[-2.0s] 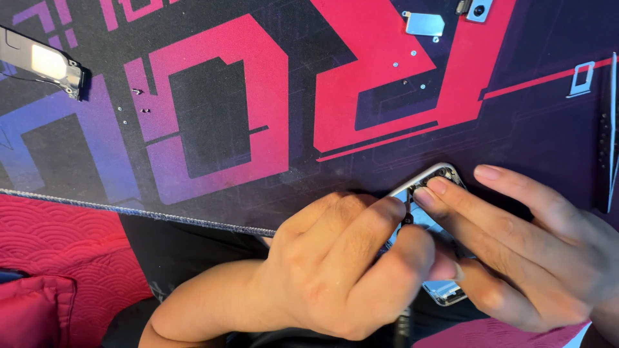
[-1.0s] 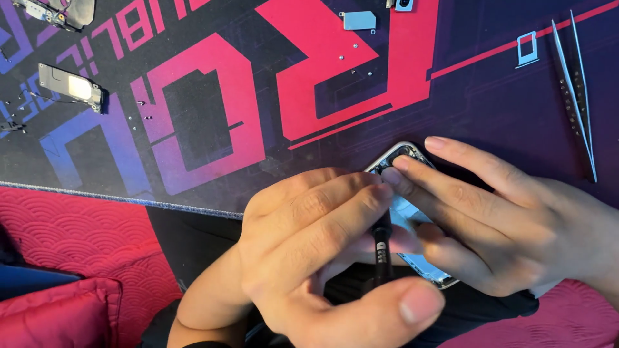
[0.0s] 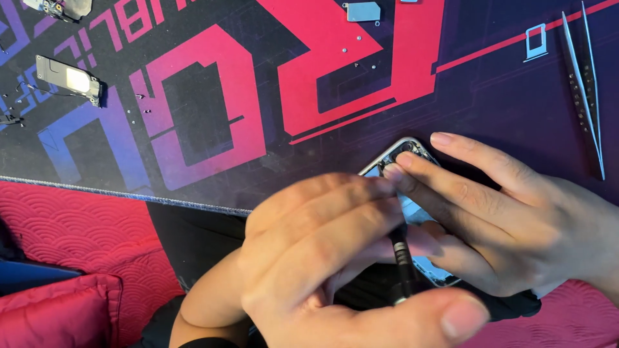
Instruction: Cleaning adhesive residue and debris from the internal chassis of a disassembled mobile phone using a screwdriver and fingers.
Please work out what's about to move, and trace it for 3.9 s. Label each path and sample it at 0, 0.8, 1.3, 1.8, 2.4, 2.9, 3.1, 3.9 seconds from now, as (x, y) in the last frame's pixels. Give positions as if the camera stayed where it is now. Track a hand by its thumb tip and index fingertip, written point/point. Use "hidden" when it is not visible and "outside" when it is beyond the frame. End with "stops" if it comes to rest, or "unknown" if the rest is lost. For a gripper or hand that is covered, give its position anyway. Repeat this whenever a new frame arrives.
silver phone chassis: (416, 213) (405, 212) (414, 212) (414, 212) (413, 208) (401, 191) stops
black precision screwdriver: (401, 253) (339, 262) (362, 242) (363, 242) (347, 253) (265, 213) (273, 76) outside
left hand: (481, 317)/(395, 213) (383, 275)/(354, 245) (392, 243)/(373, 229) (394, 242)/(377, 228) (374, 239)/(368, 233) (300, 192)/(299, 159) (317, 38)/(309, 5) outside
right hand: (426, 246)/(398, 222) (421, 264)/(453, 226) (423, 224)/(448, 227) (424, 220)/(442, 225) (406, 232)/(453, 228) (401, 243)/(433, 205) (435, 225)/(489, 215) (443, 177)/(478, 172)

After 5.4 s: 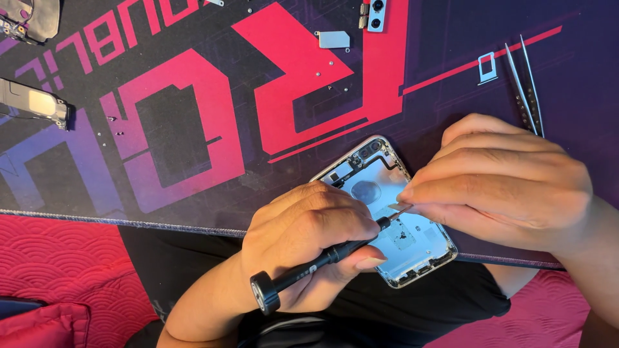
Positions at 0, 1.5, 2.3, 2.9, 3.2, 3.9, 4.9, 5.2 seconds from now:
silver phone chassis: (385, 211) (370, 195) (390, 200) (379, 190) (381, 190) (387, 189) (379, 179) (373, 177)
black precision screwdriver: (329, 256) (295, 253) (384, 227) (390, 196) (390, 194) (388, 193) (377, 204) (376, 203)
left hand: (374, 261)/(370, 227) (308, 246)/(310, 219) (381, 234)/(370, 223) (386, 210)/(376, 202) (387, 210)/(376, 200) (386, 212)/(375, 200) (363, 208)/(378, 198) (409, 228)/(353, 191)
right hand: (401, 211)/(408, 197) (368, 310)/(375, 174) (433, 145)/(444, 141) (461, 158)/(441, 148) (467, 159)/(457, 144) (479, 162)/(484, 146) (462, 151)/(454, 145) (447, 148)/(437, 149)

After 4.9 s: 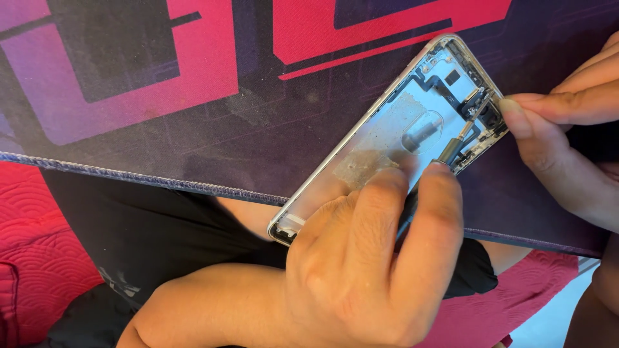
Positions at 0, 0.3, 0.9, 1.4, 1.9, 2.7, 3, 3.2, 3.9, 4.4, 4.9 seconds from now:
silver phone chassis: (392, 143) (390, 139) (389, 140) (391, 144) (390, 173) (423, 198) stops
black precision screwdriver: (435, 172) (437, 171) (437, 170) (459, 148) (535, 265) outside outside outside (501, 243) (545, 209) (518, 222)
dual-lens camera module: outside outside outside outside outside outside outside outside (510, 162) (497, 126) (494, 120)
left hand: (415, 176)/(433, 163) (495, 213)/(397, 150) (413, 188)/(427, 180) (484, 214)/(431, 138) (537, 309)/(495, 234) outside outside outside (510, 202)/(484, 170) (533, 145)/(472, 192) (482, 173)/(536, 137)
right hand: (511, 115)/(499, 107) (503, 107)/(484, 108) (502, 105)/(490, 105) (506, 106)/(515, 100) (496, 95)/(519, 110) (499, 89)/(529, 74) (501, 89)/(526, 79) (501, 86)/(524, 79) (562, 68)/(533, 58) (531, 59)/(540, 50) (507, 81)/(512, 72)

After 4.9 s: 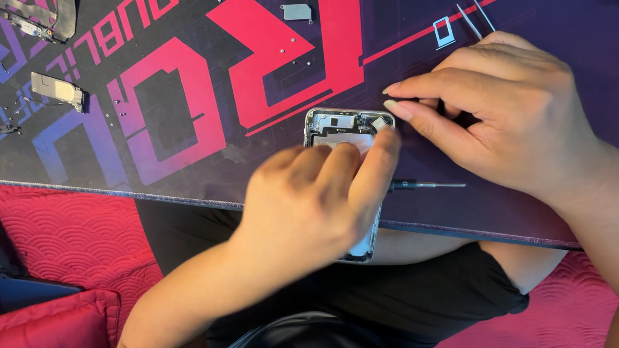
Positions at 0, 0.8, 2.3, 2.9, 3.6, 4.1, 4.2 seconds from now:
silver phone chassis: (348, 179) (348, 179) (361, 185) stops
black precision screwdriver: (399, 185) (395, 183) (387, 178) (392, 167) (310, 9) (371, 181) (374, 177)
small metal cover plate: (297, 12) (297, 12) (297, 12) (297, 12) (345, 75) (380, 123) (382, 118)
left hand: (370, 156)/(386, 128) (373, 129)/(355, 156) (358, 138)/(378, 116) (347, 151)/(372, 115) (252, 36)/(252, 29) (345, 136)/(365, 123) (348, 132)/(370, 118)
right hand: (393, 99)/(394, 93) (392, 90)/(396, 90) (393, 111)/(392, 107) (452, 116)/(441, 85) (352, 204)/(375, 146) (401, 196)/(419, 158) (390, 192)/(409, 162)

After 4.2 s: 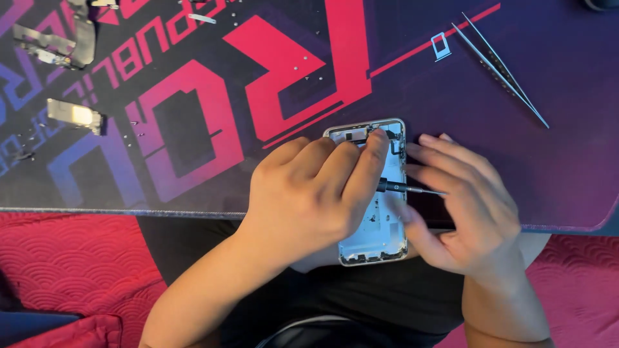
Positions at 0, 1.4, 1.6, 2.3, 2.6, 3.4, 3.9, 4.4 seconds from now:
black precision screwdriver: (385, 185) (376, 194) (375, 195) (371, 190) (318, 194) (270, 87) (257, 52) (312, 233)
small metal cover plate: (388, 131) (384, 127) (382, 126) stops
left hand: (359, 146)/(378, 133) (343, 168)/(379, 132) (340, 168)/(376, 131) (350, 171)/(365, 128) (311, 223)/(302, 225) (294, 76)/(286, 50) (282, 40)/(274, 33) (347, 242)/(352, 212)
right hand: (398, 198)/(413, 168) (378, 201)/(413, 141) (372, 198)/(395, 132) (368, 202)/(390, 129) (374, 201)/(391, 127) (391, 154)/(399, 126) (397, 153)/(408, 126) (373, 176)/(389, 156)

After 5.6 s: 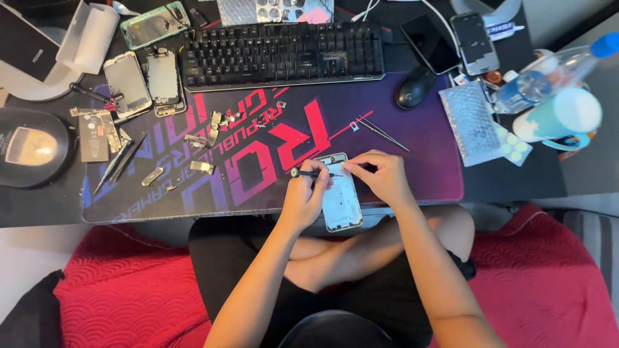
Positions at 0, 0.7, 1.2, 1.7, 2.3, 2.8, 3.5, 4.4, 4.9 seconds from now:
black precision screwdriver: (309, 174) (306, 168) (322, 192) (314, 191) (321, 188) (321, 187) (315, 188) (319, 173) (320, 165)
left hand: (323, 172)/(326, 175) (321, 175)/(322, 170) (336, 192)/(334, 186) (332, 183)/(333, 180) (337, 180)/(337, 177) (336, 179)/(336, 177) (331, 185)/(331, 178) (312, 168)/(325, 167) (305, 163)/(327, 168)
right hand: (346, 166)/(346, 165) (350, 157)/(354, 168) (348, 170)/(353, 172) (341, 179)/(350, 173) (346, 179)/(351, 176) (344, 178)/(351, 174) (349, 165)/(356, 156) (344, 185)/(340, 165) (345, 184)/(340, 167)

